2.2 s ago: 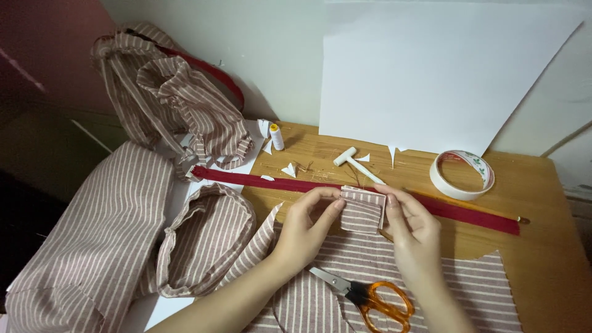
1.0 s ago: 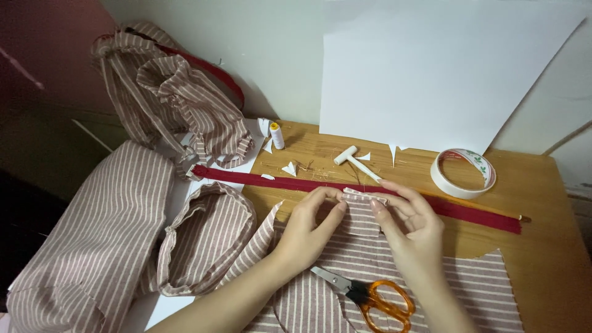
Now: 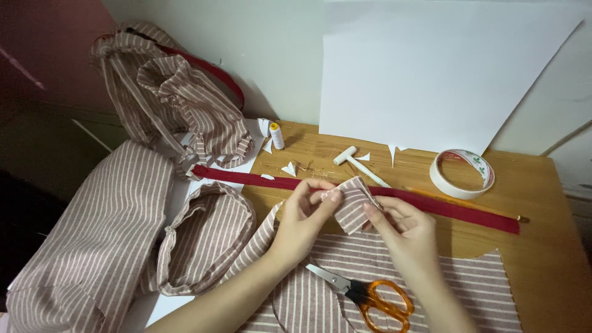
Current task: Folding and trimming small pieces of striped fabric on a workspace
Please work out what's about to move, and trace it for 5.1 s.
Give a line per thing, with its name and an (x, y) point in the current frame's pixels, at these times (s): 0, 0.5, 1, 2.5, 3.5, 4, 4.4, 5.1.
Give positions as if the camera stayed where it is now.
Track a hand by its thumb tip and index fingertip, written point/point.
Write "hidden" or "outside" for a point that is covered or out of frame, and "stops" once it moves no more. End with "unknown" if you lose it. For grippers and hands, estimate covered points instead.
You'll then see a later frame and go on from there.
left hand: (338, 198)/(338, 193) (342, 201)/(350, 188) (331, 192)/(342, 188) (331, 192)/(339, 180) (339, 197)/(347, 182) (343, 204)/(351, 180) (345, 204)/(356, 187) (346, 208)/(350, 181)
right hand: (367, 213)/(368, 202) (361, 215)/(365, 206) (340, 245)/(365, 184) (345, 236)/(332, 218) (355, 228)/(348, 223) (364, 218)/(360, 209) (368, 215)/(365, 204) (362, 212)/(368, 190)

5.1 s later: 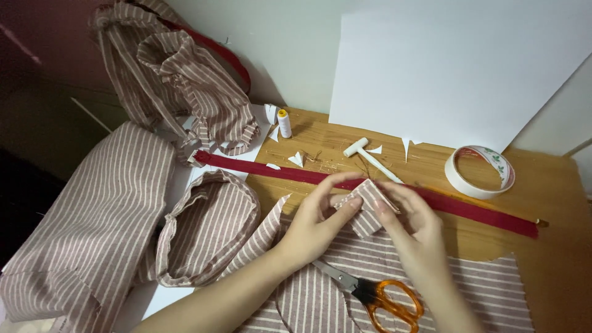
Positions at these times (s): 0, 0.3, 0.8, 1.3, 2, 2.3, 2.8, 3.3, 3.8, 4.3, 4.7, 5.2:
small folded striped fabric piece: (366, 207) (365, 209) (366, 209) (365, 193) (374, 195) (364, 200) (358, 201) (362, 199) (363, 196) (359, 203) (368, 196) (359, 203)
left hand: (359, 204)/(364, 175) (359, 203)/(364, 172) (360, 203)/(363, 169) (353, 199)/(351, 164) (360, 208)/(366, 184) (356, 202)/(361, 178) (352, 201)/(360, 180) (339, 189)/(355, 173) (351, 197)/(361, 177) (354, 199)/(362, 189) (360, 204)/(362, 176) (355, 202)/(358, 192)
right hand: (375, 208)/(381, 185) (373, 211)/(375, 197) (375, 214)/(377, 197) (382, 219)/(379, 200) (376, 212)/(388, 181) (380, 214)/(379, 196) (380, 214)/(373, 190) (373, 215)/(361, 200) (392, 209)/(379, 191) (364, 224)/(365, 210) (374, 220)/(375, 207) (364, 222)/(367, 207)

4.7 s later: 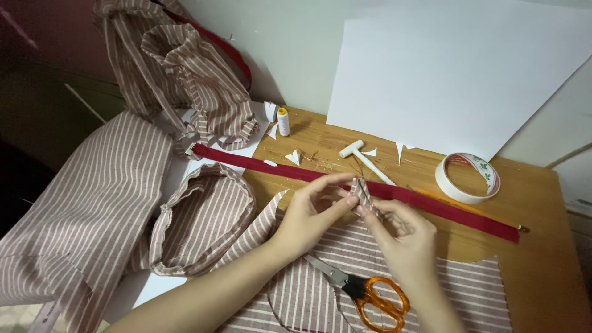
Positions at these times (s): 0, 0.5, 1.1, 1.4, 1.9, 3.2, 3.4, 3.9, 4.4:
left hand: (355, 204)/(358, 177) (350, 202)/(353, 193) (353, 204)/(357, 189) (353, 204)/(360, 190) (350, 198)/(346, 195) (355, 221)/(365, 188) (357, 218)/(362, 186) (349, 216)/(359, 186) (346, 209)/(355, 185)
right hand: (367, 221)/(369, 208) (357, 223)/(361, 208) (362, 219)/(360, 206) (375, 209)/(365, 202) (362, 216)/(365, 196) (359, 223)/(368, 186) (362, 215)/(370, 183) (368, 214)/(372, 188) (374, 214)/(379, 193)

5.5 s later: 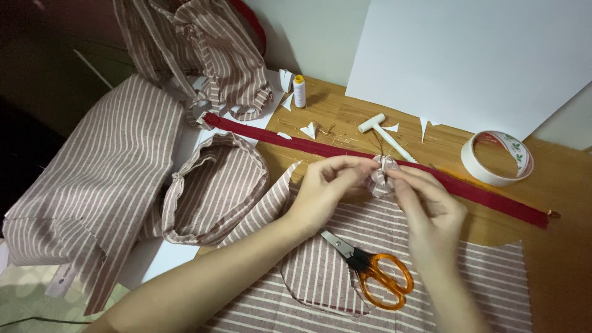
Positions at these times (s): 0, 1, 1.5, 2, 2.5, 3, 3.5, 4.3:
small folded striped fabric piece: (382, 176) (380, 172) (378, 168) (381, 175) (380, 169) (365, 165) (375, 174) (389, 164)
left hand: (368, 170)/(379, 165) (372, 165)/(377, 145) (361, 163)/(372, 147) (371, 169)/(382, 152) (365, 164)/(373, 151) (350, 155)/(356, 141) (357, 160)/(363, 143) (363, 167)/(369, 144)
right hand: (395, 186)/(391, 172) (382, 191)/(398, 179) (384, 190)/(396, 181) (383, 191)/(394, 177) (389, 188)/(397, 176) (375, 198)/(382, 186) (362, 205)/(396, 166) (384, 191)/(409, 161)

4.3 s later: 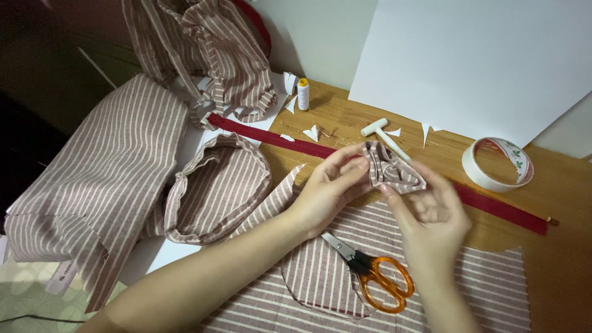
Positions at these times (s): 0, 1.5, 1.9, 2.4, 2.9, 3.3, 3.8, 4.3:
small folded striped fabric piece: (390, 169) (391, 183) (386, 178) (387, 184) (386, 188) (394, 183) (388, 182) (402, 203)
left hand: (365, 171)/(371, 148) (382, 187)/(393, 170) (376, 182)/(383, 151) (379, 182)/(390, 156) (373, 173)/(392, 159) (387, 181)/(389, 155) (376, 175)/(382, 170) (394, 195)/(398, 186)
right hand: (385, 196)/(411, 167) (400, 198)/(416, 161) (409, 182)/(388, 178) (401, 193)/(393, 182) (403, 191)/(394, 178) (415, 183)/(417, 169) (424, 183)/(411, 173) (400, 190)/(399, 176)

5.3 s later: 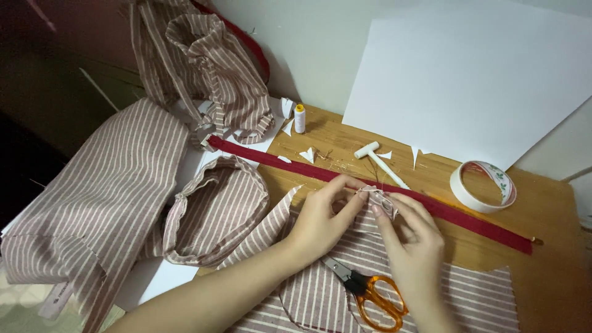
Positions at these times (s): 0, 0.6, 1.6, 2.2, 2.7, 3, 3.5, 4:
small folded striped fabric piece: (379, 204) (375, 206) (377, 208) (378, 197) (391, 193) (381, 187) (384, 187) (386, 194)
left hand: (367, 196)/(369, 194) (364, 198)/(369, 190) (373, 202)/(378, 172) (365, 195)/(373, 198) (372, 211)/(378, 179) (363, 202)/(373, 186) (367, 205)/(375, 183) (369, 207)/(373, 185)
right hand: (378, 218)/(386, 197) (382, 216)/(387, 201) (388, 214)/(394, 201) (389, 211)/(390, 199) (401, 201)/(416, 176) (366, 231)/(402, 178) (386, 214)/(390, 186) (369, 223)/(381, 190)

